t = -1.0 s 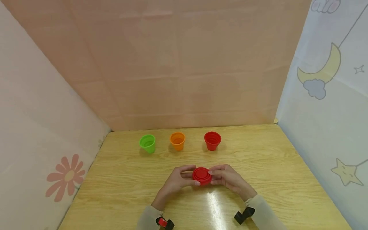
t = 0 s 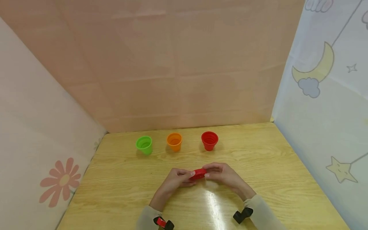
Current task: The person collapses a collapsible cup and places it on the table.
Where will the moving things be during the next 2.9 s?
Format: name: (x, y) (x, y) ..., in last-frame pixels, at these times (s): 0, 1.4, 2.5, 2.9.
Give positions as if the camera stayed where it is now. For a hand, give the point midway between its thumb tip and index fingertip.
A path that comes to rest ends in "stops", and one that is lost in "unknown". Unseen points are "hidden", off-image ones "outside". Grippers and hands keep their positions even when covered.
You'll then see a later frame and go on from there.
red collapsible cup: (198, 174) (205, 173) (214, 163) (227, 154)
left hand: (198, 177) (201, 173) (210, 163) (224, 154)
right hand: (207, 174) (214, 173) (224, 164) (236, 153)

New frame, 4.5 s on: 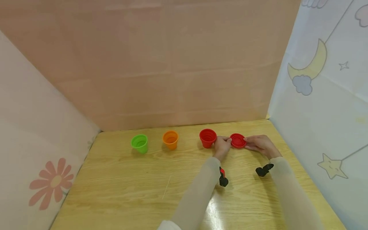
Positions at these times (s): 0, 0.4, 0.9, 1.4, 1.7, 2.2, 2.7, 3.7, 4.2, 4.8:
red collapsible cup: (208, 138) (208, 138) (208, 138) (208, 138) (208, 138) (208, 138) (208, 138) (204, 142) (199, 152) (192, 165)
left hand: (235, 140) (237, 140) (235, 148) (218, 156) (207, 150) (204, 142) (208, 139) (205, 143) (200, 153) (192, 167)
right hand: (248, 140) (250, 139) (250, 139) (249, 137) (239, 137) (223, 140) (214, 140) (210, 144) (205, 155) (200, 168)

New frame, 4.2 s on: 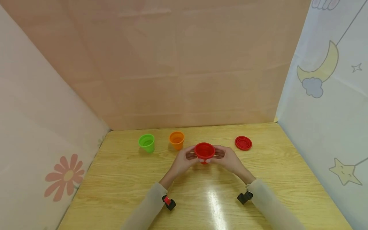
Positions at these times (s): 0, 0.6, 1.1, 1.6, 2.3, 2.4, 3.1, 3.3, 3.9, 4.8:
red collapsible cup: (205, 153) (197, 165) (195, 167) (195, 173) (195, 174) (195, 173) (197, 175) (196, 175) (194, 175) (195, 171)
left hand: (206, 154) (197, 167) (194, 169) (195, 172) (195, 172) (195, 172) (189, 164) (190, 165) (191, 169) (193, 168)
right hand: (211, 156) (205, 169) (203, 170) (204, 169) (203, 169) (203, 169) (205, 170) (204, 172) (202, 173) (205, 169)

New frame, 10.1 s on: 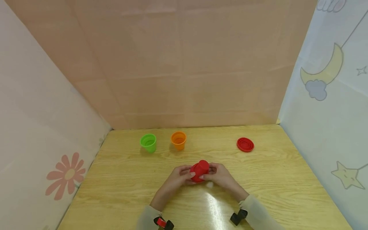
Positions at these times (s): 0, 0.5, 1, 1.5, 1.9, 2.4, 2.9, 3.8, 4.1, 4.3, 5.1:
red collapsible cup: (200, 171) (199, 171) (198, 173) (197, 171) (198, 168) (199, 162) (198, 160) (200, 163) (200, 164) stops
left hand: (199, 172) (199, 176) (197, 176) (197, 173) (196, 168) (195, 161) (195, 160) (198, 162) stops
right hand: (204, 174) (203, 175) (202, 176) (201, 173) (202, 170) (203, 165) (200, 163) (202, 165) (202, 165) (204, 164) (206, 163)

